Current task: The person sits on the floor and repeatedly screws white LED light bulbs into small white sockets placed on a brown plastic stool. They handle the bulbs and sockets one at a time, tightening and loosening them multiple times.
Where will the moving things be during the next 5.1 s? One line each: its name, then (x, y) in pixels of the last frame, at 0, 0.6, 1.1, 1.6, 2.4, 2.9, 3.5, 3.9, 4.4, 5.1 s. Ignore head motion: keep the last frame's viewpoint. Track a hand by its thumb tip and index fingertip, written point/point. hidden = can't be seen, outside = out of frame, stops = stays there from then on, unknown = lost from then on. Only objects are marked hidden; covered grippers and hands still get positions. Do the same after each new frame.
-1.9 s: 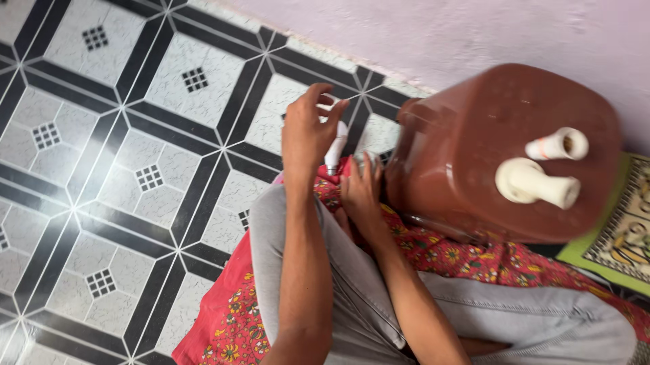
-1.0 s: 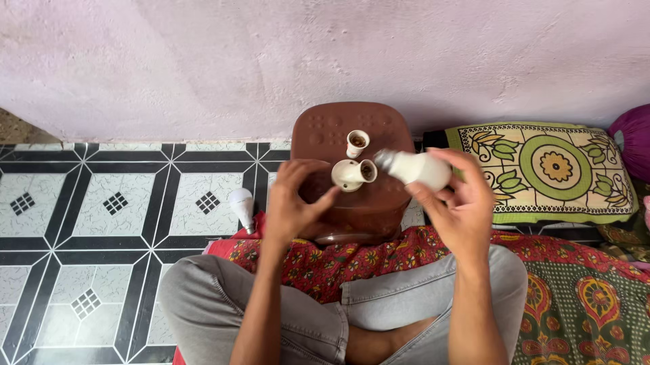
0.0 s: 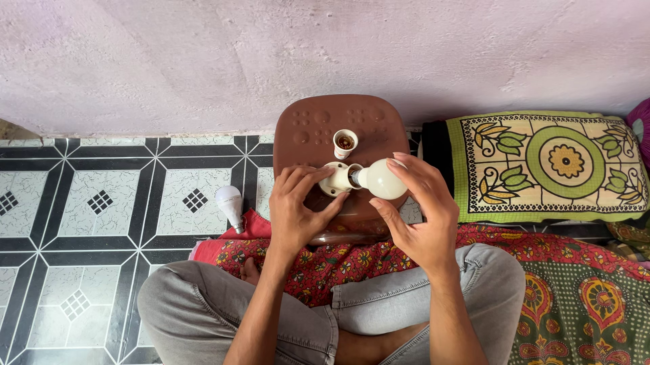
cream-white light bulb: (382, 178) (385, 175) (379, 178) (381, 171) (381, 173) (375, 175) (374, 176) (374, 174) (409, 171) (222, 229)
angled socket with round base: (339, 178) (341, 177) (339, 179) (339, 176) (338, 176) (337, 176) (337, 178) (336, 176) (336, 178) (312, 170)
left hand: (342, 194)/(331, 170) (346, 193)/(330, 169) (345, 193)/(329, 169) (345, 192)/(330, 166) (343, 194)/(329, 168) (342, 192)/(329, 169) (341, 193)/(329, 169) (340, 193)/(327, 168) (338, 197)/(319, 162) (64, 229)/(64, 219)
right hand: (373, 198)/(393, 163) (382, 193)/(401, 161) (367, 191)/(397, 162) (369, 187)/(395, 154) (374, 188)/(394, 159) (364, 189)/(384, 159) (359, 191)/(386, 160) (375, 187)/(382, 165) (422, 193)/(443, 158) (222, 244)/(222, 223)

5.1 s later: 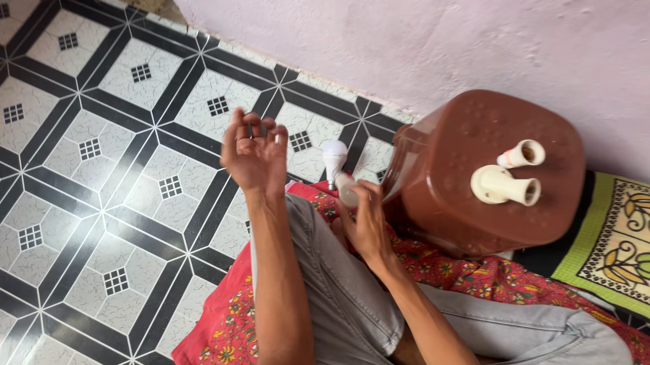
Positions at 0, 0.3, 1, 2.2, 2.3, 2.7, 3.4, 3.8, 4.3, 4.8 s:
cream-white light bulb: (347, 191) (349, 167) (369, 183) stops
cool-white LED bulb: (334, 160) (334, 160) (327, 157) (554, 201) (556, 208) (534, 213) (474, 204) (457, 209) (450, 196) (472, 191)
angled socket with round base: (503, 187) (503, 187) (503, 187) (519, 214) (517, 220) (513, 219) (489, 210) (489, 210) (489, 207) (500, 206)
left hand: (237, 124)/(240, 114) (221, 126)/(224, 121) (238, 122)/(247, 119) (631, 271)/outside (612, 274)/outside (566, 260)/outside (504, 247)/(564, 223) (498, 262)/(531, 231) (497, 252)/(497, 214) (504, 245)/(540, 199)
right hand: (339, 203)/(353, 186) (339, 173)/(352, 155) (314, 164)/(336, 136) (528, 234)/(559, 215) (531, 235)/(557, 211) (513, 243)/(549, 215) (499, 227)/(532, 209) (503, 231)/(524, 203) (494, 225)/(516, 201) (497, 222)/(520, 201)

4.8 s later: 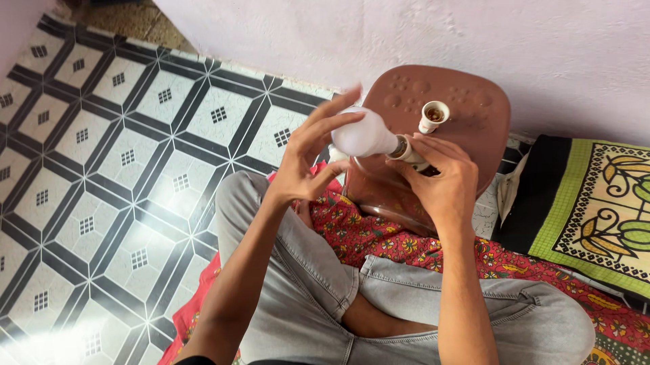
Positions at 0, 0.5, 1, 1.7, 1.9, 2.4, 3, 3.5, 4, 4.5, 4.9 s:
angled socket with round base: (406, 150) (402, 153) (402, 156) (399, 159) (399, 159) (400, 159) (401, 161) (405, 159) (410, 159) (413, 156) (419, 160)
left hand: (353, 166)/(360, 116) (365, 163)/(356, 114) (372, 163)/(370, 118) (378, 154)/(365, 97) (380, 158)/(367, 100) (376, 159)/(360, 97) (369, 167)/(360, 108) (353, 183)/(350, 100) (256, 144)/(257, 138) (285, 125)/(285, 107) (367, 145)/(357, 83)

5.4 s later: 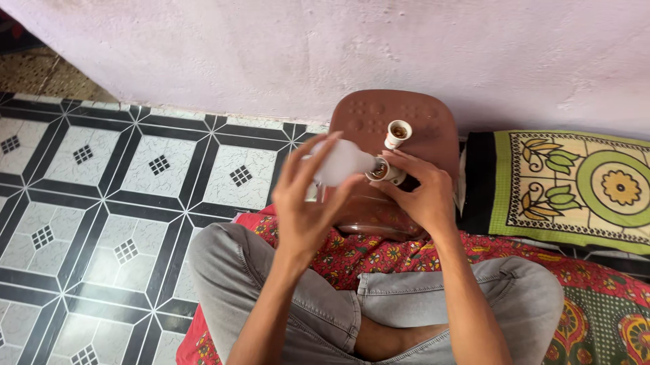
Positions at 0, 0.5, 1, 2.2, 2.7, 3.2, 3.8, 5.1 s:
cream-white light bulb: (304, 186) (304, 186) (304, 186) (304, 186) (304, 186) (296, 175) (387, 143) (422, 103)
cool-white LED bulb: (341, 163) (443, 229) (522, 220) (462, 216) stops
left hand: (359, 179)/(335, 135) (454, 265)/(430, 222) (526, 222)/(515, 197) (446, 274)/(437, 255) (244, 132)/(236, 131) (255, 124)/(247, 124) (333, 118)/(332, 102) (411, 138)/(409, 107)
right hand: (378, 182)/(386, 151) (520, 244)/(470, 192) (534, 220)/(543, 210) (505, 192)/(509, 179) (289, 209)/(286, 187) (293, 189)/(289, 164) (373, 159)/(434, 113) (422, 116)/(418, 76)

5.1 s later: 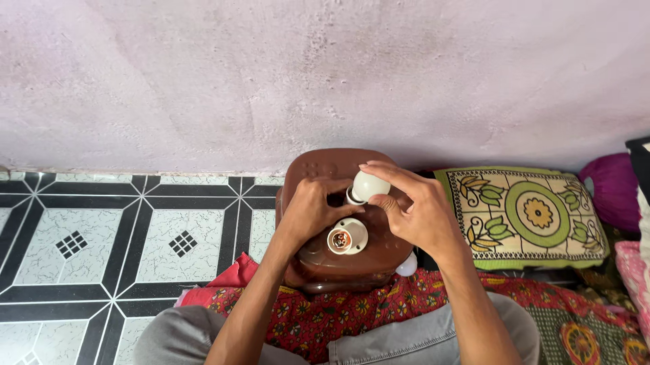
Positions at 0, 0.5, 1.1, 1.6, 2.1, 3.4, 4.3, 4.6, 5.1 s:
left hand: (361, 212)/(354, 182) (360, 210)/(355, 181) (354, 206)/(353, 181) (357, 207)/(353, 181) (357, 210)/(353, 181) (343, 200)/(340, 190) (348, 206)/(341, 191) (355, 207)/(347, 190) (358, 210)/(354, 185)
right hand: (372, 196)/(364, 163) (369, 189)/(354, 157) (346, 203)/(368, 164) (361, 204)/(354, 176) (362, 197)/(351, 169) (299, 184)/(296, 158) (300, 154)/(336, 179) (320, 140)/(321, 142) (356, 200)/(351, 163)

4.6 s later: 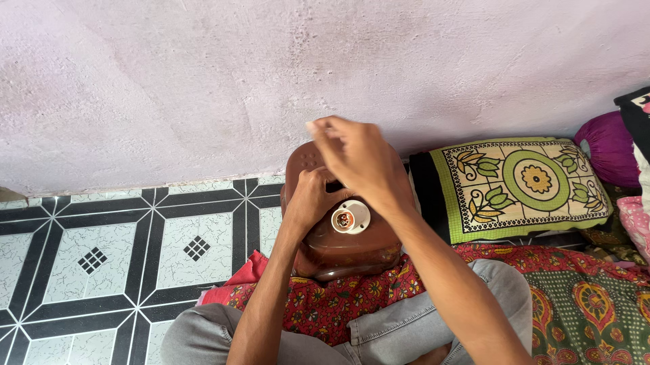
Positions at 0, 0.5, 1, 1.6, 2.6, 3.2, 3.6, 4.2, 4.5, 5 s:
cream-white light bulb: hidden (361, 172) (362, 172) (361, 172) (370, 158) stops
cool-white LED bulb: (413, 242) (413, 242) (413, 242) (413, 242) (413, 242) (413, 242) (428, 235) (455, 221) (454, 216) (436, 228)
left hand: (353, 194)/(344, 178) (357, 195)/(351, 172) (358, 195)/(351, 171) (359, 194)/(353, 174) (358, 196)/(348, 167) (457, 272)/(469, 257) (427, 243)/(422, 214) (475, 250)/(464, 214) (418, 263)/(431, 250) (335, 243)/(345, 194)
right hand: (310, 128)/(313, 132) (351, 184)/(343, 149) (358, 175)/(348, 156) (367, 179)/(346, 152) (405, 183)/(414, 157) (430, 227)/(437, 220) (451, 218)/(453, 211) (451, 217)/(437, 217) (451, 222)/(452, 196) (442, 243)/(441, 203)

